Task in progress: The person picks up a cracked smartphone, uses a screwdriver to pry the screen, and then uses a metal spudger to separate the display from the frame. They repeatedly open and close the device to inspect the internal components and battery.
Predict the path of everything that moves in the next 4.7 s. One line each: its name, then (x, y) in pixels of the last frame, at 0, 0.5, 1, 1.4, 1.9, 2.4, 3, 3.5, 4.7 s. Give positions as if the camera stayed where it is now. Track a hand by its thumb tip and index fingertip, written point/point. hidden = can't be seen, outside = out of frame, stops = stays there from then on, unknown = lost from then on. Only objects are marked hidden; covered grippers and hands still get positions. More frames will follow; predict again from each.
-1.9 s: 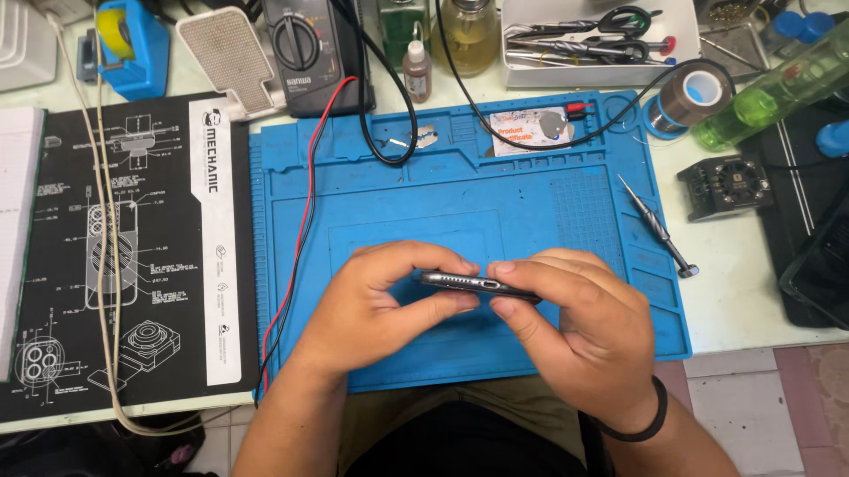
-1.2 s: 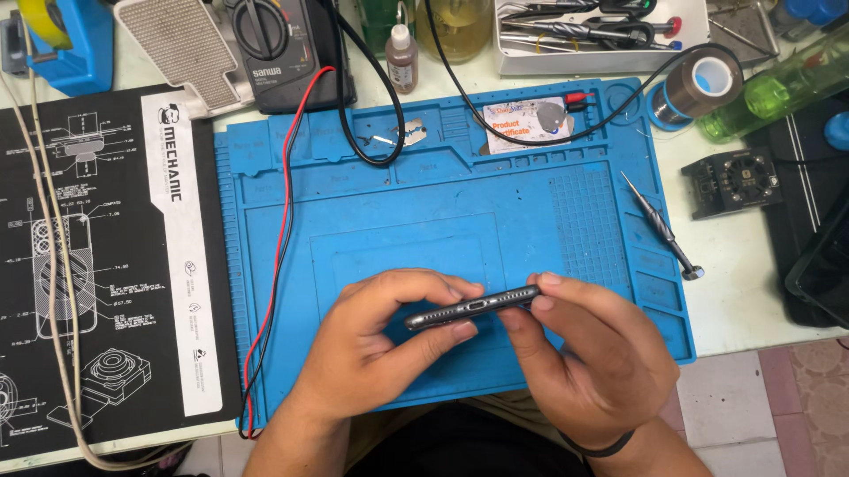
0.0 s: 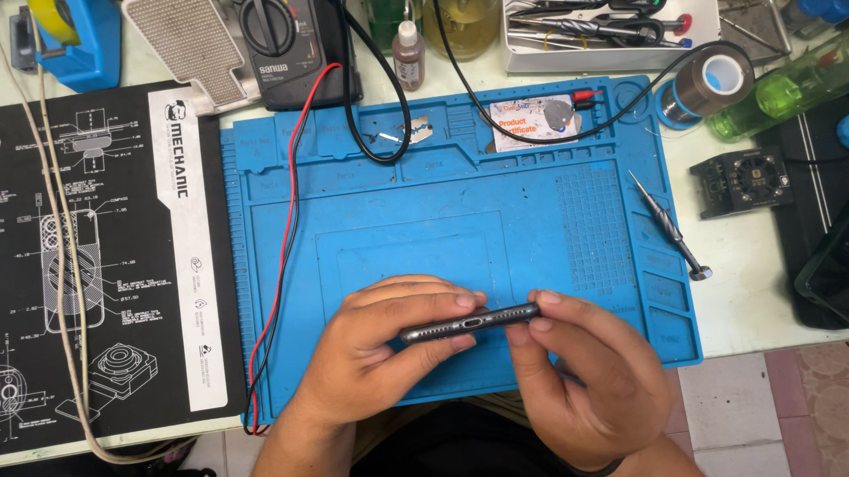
black cracked smartphone: (471, 322) (475, 349) (469, 334) (448, 336) (452, 317) (471, 324) (480, 317) (454, 321) (464, 271)
left hand: (464, 345)/(470, 302) (471, 365)/(476, 326) (463, 355)/(468, 317) (447, 355)/(459, 316) (456, 340)/(463, 302) (451, 340)/(463, 308) (452, 342)/(460, 331) (414, 331)/(425, 317) (478, 306)/(475, 270)
right hand: (510, 323)/(549, 321) (516, 349)/(552, 352) (509, 334)/(537, 332) (499, 341)/(524, 338) (545, 287)/(554, 263) (561, 113)/(583, 47) (571, 111)/(598, 39) (569, 108)/(601, 27) (484, 124)/(472, 112)

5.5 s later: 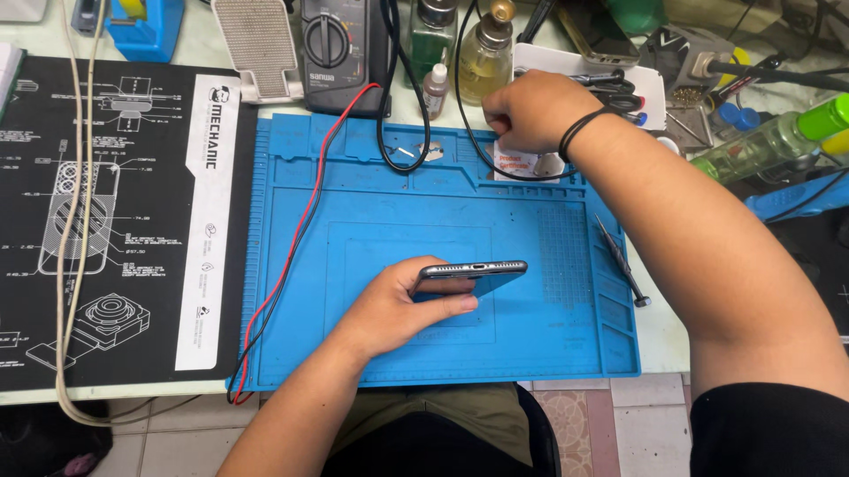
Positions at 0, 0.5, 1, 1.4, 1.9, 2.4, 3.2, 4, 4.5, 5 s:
black cracked smartphone: (471, 277) (493, 265) (502, 254) (498, 256) (491, 260) (483, 261) (508, 277) (515, 285) (521, 294) (517, 300)
thin flat metal pry tool: hidden hidden hidden hidden (507, 105) (548, 241) (607, 361) (567, 349) (553, 357) (552, 353)
white Product Certificate card: (524, 162) (524, 162) (544, 151) (528, 128) (518, 134) (505, 136) stops
left hand: (467, 306)/(465, 285) (476, 305)/(479, 268) (486, 296)/(491, 263) (484, 296)/(489, 260) (478, 301)/(484, 258) (489, 297)/(489, 262) (531, 300)/(540, 271) (529, 307)/(545, 277) (529, 313)/(551, 280) (522, 322)/(552, 286)
right hand: (500, 151)/(500, 138) (493, 163)/(484, 147) (508, 136)/(499, 124) (520, 97)/(511, 86) (529, 97)/(532, 81) (578, 237)/(575, 221) (565, 313)/(580, 282) (555, 316)/(564, 289) (563, 325)/(566, 298) (553, 323)/(559, 293)

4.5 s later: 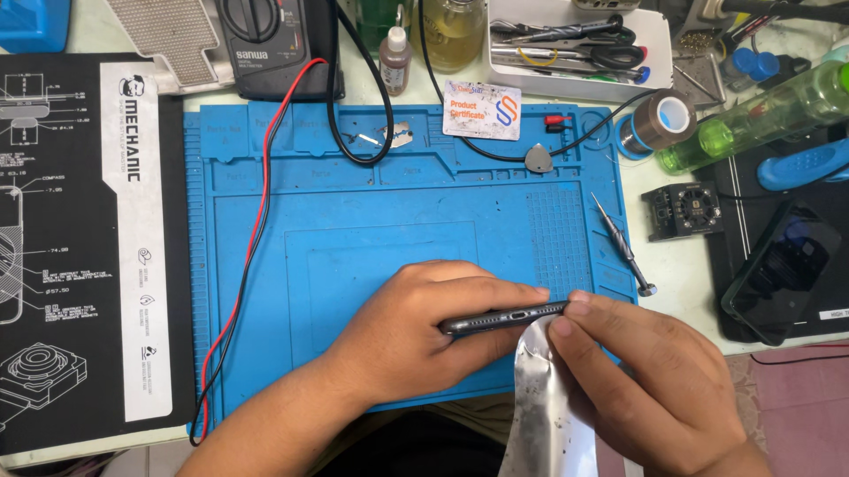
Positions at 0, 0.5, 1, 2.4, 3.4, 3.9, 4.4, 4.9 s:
black cracked smartphone: (507, 318) (502, 323) (465, 322) (498, 326) (499, 325) (507, 322) (504, 330) (488, 336)
thin flat metal pry tool: (547, 404) (545, 415) (524, 282) (539, 148) stops
left hand: (517, 340)/(541, 301) (510, 348)/(543, 307) (521, 346)/(456, 292) (481, 354)/(468, 325) (480, 349)/(472, 317) (498, 355)/(504, 329) (506, 366)/(522, 345) (496, 370)/(500, 353)
right hand: (557, 345)/(559, 321) (545, 354)/(551, 325) (517, 353)/(514, 315) (578, 159)/(593, 136) (528, 354)/(556, 336) (508, 349)/(533, 323) (499, 354)/(520, 332) (488, 356)/(505, 338)

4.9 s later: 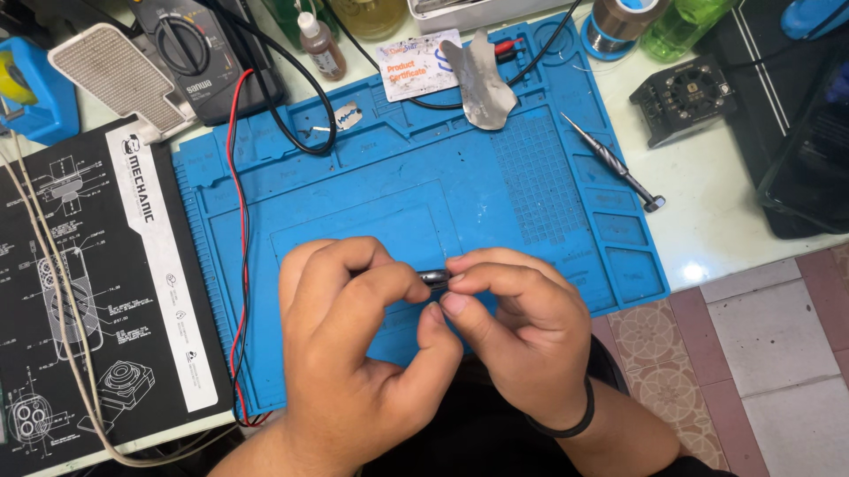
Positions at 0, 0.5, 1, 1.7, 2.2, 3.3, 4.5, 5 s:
black cracked smartphone: (430, 280) (355, 298) (328, 306) (343, 303) (410, 291) (442, 256) (468, 262) (466, 265)
left hand: (434, 310)/(417, 291) (366, 323)/(316, 318) (302, 320)/(243, 333) (307, 313)/(241, 325) (498, 295)/(349, 261) (458, 291)/(406, 243) (450, 278)/(421, 258) (451, 280)/(427, 259)
right hand: (451, 301)/(459, 279) (393, 305)/(404, 290) (397, 295)/(401, 287) (436, 283)/(443, 264) (459, 345)/(453, 299) (538, 293)/(533, 263) (562, 264)/(567, 245) (542, 262)/(549, 251)

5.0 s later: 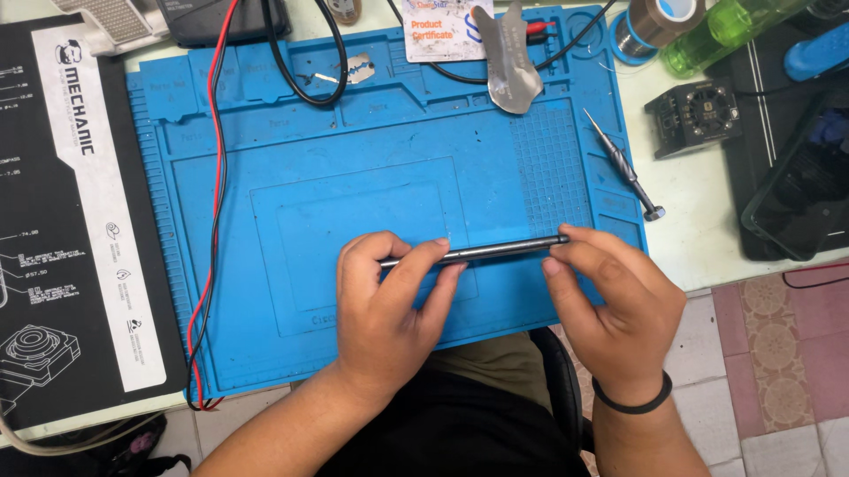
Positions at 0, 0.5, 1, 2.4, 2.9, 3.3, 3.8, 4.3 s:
black cracked smartphone: (475, 252) (475, 252) (476, 255) (458, 238) (445, 232) (385, 253) stops
left hand: (456, 266)/(440, 241) (456, 266)/(441, 244) (455, 267)/(440, 245) (444, 260)/(398, 231) (427, 233)/(377, 161) (420, 305)/(312, 157) (398, 295)/(397, 233) (404, 277)/(389, 247)
right hand: (550, 257)/(562, 247) (548, 259)/(558, 247) (515, 270)/(525, 252) (484, 285)/(478, 210) (478, 281)/(456, 176) (447, 318)/(423, 222) (453, 287)/(426, 238) (462, 303)/(439, 234)

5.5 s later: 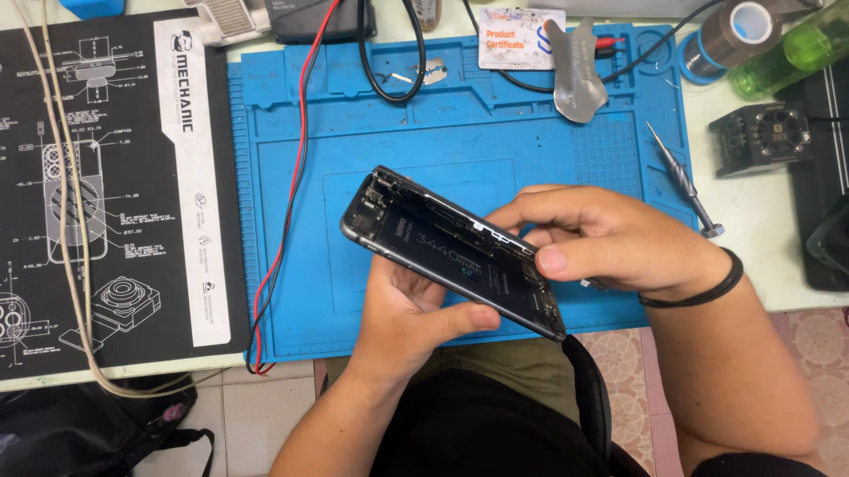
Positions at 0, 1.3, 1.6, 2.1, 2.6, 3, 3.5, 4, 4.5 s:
black cracked smartphone: (454, 254) (461, 261) (450, 277) (435, 276) (438, 274) (432, 273) (424, 274) (433, 269) (447, 258)
left hand: (489, 318)/(443, 223) (493, 344)/(449, 242) (474, 354)/(455, 262) (460, 331)/(446, 278) (457, 327)/(453, 294) (435, 310)/(439, 272) (393, 297)/(418, 260) (372, 290)/(418, 255) (445, 296)/(452, 254)
right hand: (545, 254)/(489, 235) (565, 245)/(496, 260) (561, 282)/(492, 246) (514, 320)/(483, 248) (522, 321)/(491, 247) (528, 326)/(493, 250) (516, 332)/(485, 260) (505, 335)/(484, 246) (475, 342)/(486, 232)

